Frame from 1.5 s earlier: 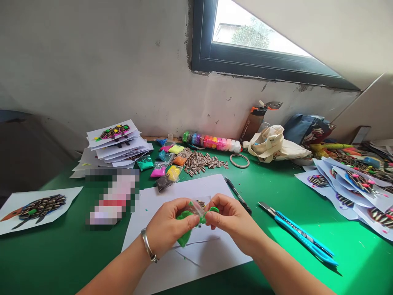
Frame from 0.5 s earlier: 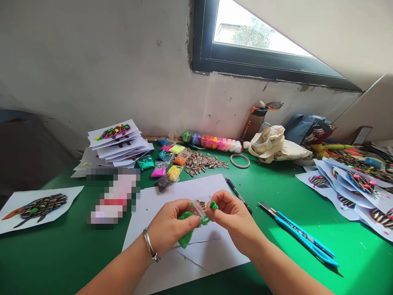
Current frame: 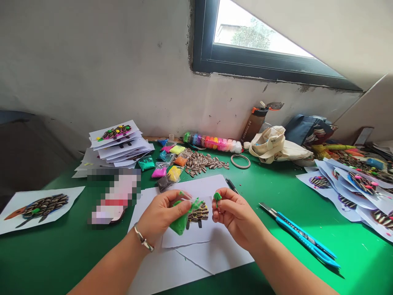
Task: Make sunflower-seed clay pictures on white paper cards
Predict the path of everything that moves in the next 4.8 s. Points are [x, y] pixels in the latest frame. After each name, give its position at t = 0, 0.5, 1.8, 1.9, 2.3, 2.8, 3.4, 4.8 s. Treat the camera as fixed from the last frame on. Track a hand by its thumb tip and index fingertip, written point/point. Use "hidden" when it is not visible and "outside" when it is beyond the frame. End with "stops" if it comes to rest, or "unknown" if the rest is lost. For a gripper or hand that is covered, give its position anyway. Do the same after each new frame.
bag of light green clay: [181, 219] [162, 185] [160, 190] stops
small piece of green clay: [217, 197] [215, 195] [204, 204] [205, 205] [207, 205] [210, 206] [208, 209] hidden
left hand: [195, 202]/[192, 200] [167, 177]/[163, 173] [208, 198]/[205, 205] [209, 200]/[206, 206] [206, 199]/[207, 205] [212, 205]/[213, 211] [208, 201]/[210, 215] [212, 208]/[208, 216]
right hand: [217, 205]/[219, 198] [215, 199]/[216, 198] [213, 204]/[211, 198] [216, 204]/[209, 200] [210, 214]/[197, 206] [208, 210]/[203, 205] [211, 214]/[204, 207] [211, 212]/[203, 214]

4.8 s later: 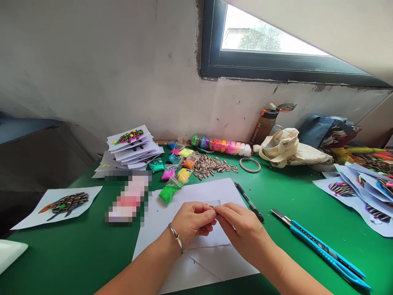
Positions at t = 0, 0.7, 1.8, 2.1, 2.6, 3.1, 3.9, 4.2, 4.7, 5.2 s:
left hand: [221, 211]/[216, 220] [220, 207]/[211, 219] [213, 200]/[206, 208] [212, 198]/[202, 212] [212, 197]/[206, 210] [214, 203]/[210, 210] [213, 201]/[209, 209] [206, 192]/[201, 202] [201, 187]/[199, 197] [201, 188]/[198, 195]
right hand: [220, 216]/[212, 217] [221, 210]/[224, 218] [223, 206]/[219, 206] [223, 205]/[226, 219] [229, 198]/[229, 210] [232, 196]/[226, 202] [230, 195]/[223, 197] [228, 197]/[228, 201] [224, 203]/[220, 205] [222, 205]/[216, 201]

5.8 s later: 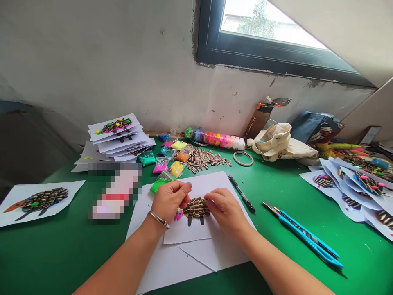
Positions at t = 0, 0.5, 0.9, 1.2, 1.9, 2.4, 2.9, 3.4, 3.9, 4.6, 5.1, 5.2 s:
left hand: [194, 182]/[190, 193] [194, 181]/[191, 194] [194, 183]/[191, 194] [195, 185]/[191, 195] [195, 186]/[191, 197] [195, 186]/[191, 197] [194, 182]/[192, 189] [210, 196]/[210, 187] [193, 182]/[193, 187] [193, 187]/[195, 194] stops
right hand: [209, 201]/[203, 200] [210, 203]/[201, 198] [209, 202]/[204, 202] [209, 202]/[205, 204] [207, 201]/[203, 205] [209, 202]/[203, 204] [211, 199]/[205, 192] [203, 206]/[195, 203] [207, 207]/[199, 204] [209, 209]/[198, 206] [210, 206]/[203, 208] [212, 204]/[205, 207]

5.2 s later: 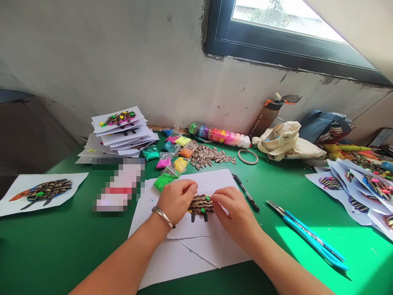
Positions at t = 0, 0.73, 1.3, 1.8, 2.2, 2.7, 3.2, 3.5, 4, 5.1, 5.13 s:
bag of light green clay: [164, 180] [164, 180] [164, 180] [164, 180] [164, 180] [164, 180] [164, 180] [164, 180] [171, 177] stops
left hand: [197, 184]/[200, 190] [196, 184]/[199, 192] [196, 184]/[199, 191] [195, 184]/[198, 191] [194, 183]/[196, 191] [188, 185]/[190, 189] [184, 177]/[186, 177] [174, 171]/[175, 170] [172, 174]/[170, 164] [173, 177]/[173, 162] [173, 177]/[172, 162]
right hand: [216, 201]/[209, 203] [208, 206]/[202, 209] [207, 207]/[200, 209] [208, 205]/[203, 207] [210, 204]/[204, 208] [223, 194]/[216, 190] [217, 192]/[212, 182] [219, 190]/[210, 183] [219, 187]/[213, 184] [194, 162]/[191, 164] [193, 162]/[190, 164]

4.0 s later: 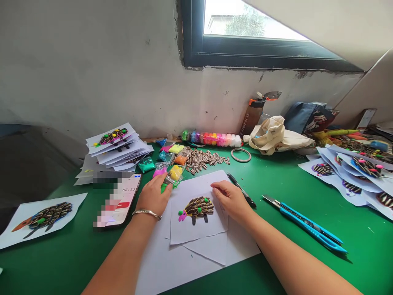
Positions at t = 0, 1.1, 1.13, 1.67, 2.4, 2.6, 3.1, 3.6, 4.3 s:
bag of yellow clay: [176, 172] [177, 172] [178, 171] [192, 168] [188, 195] [188, 195] [187, 199] [189, 203] [188, 204]
left hand: [168, 183]/[166, 174] [170, 186]/[168, 171] [170, 186]/[168, 171] [179, 182]/[173, 167] [194, 190]/[199, 188] [194, 189]/[198, 188] [192, 189]/[196, 191] [198, 192]/[198, 197] [197, 193]/[198, 199]
right hand: [215, 189]/[209, 187] [189, 168]/[186, 171] [189, 169]/[186, 171] [205, 165]/[203, 168] [201, 194]/[199, 195] [200, 194]/[194, 191] [196, 200]/[194, 198] [200, 203]/[205, 206] [199, 203]/[204, 208]

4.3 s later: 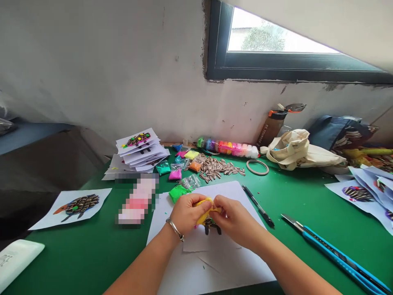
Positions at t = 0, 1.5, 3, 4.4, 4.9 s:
bag of yellow clay: [204, 211] [205, 209] [186, 196] [184, 191] [184, 191]
left hand: [214, 202]/[213, 208] [214, 199]/[211, 203] [196, 187]/[197, 183] [217, 200]/[217, 209] [220, 205]/[218, 212]
right hand: [214, 212]/[219, 218] [220, 201]/[225, 203] [221, 194]/[221, 196] [216, 204]/[213, 208] [218, 208]/[214, 212]

